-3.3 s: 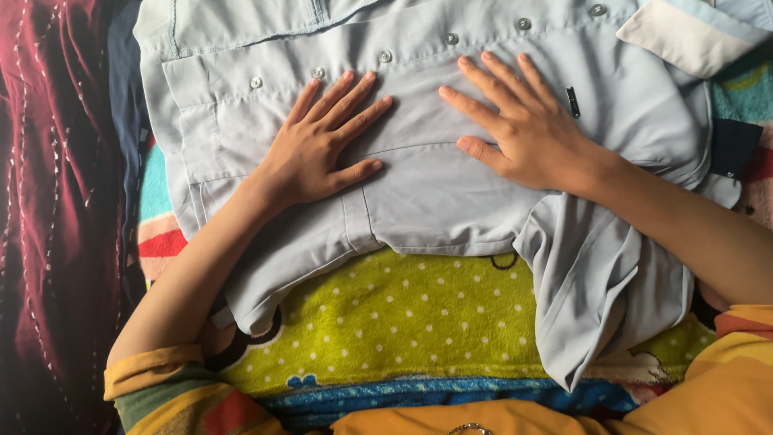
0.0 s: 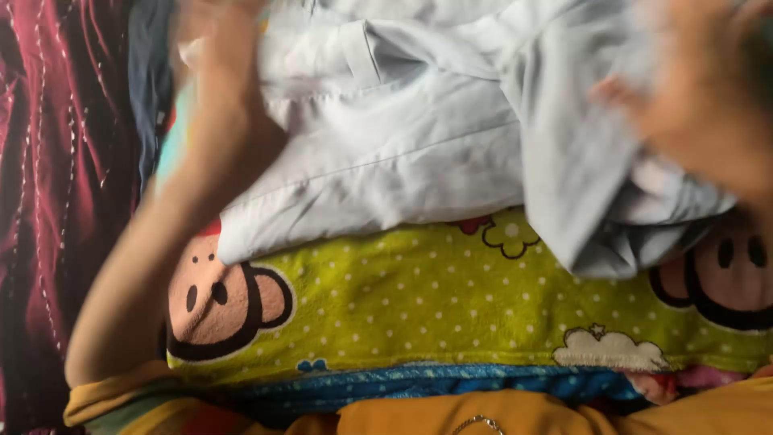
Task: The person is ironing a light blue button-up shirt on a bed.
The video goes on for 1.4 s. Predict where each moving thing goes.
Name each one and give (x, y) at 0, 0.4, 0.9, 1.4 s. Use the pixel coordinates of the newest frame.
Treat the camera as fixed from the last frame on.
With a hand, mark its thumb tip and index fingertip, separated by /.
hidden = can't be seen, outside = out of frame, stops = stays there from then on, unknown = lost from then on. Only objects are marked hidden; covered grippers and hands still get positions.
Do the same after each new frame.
left hand: (299, 107)/(272, 40) (476, 408)/(491, 404) unknown
right hand: (579, 102)/(618, 24) (555, 129)/(576, 65) (548, 137)/(572, 75) (550, 136)/(571, 75)

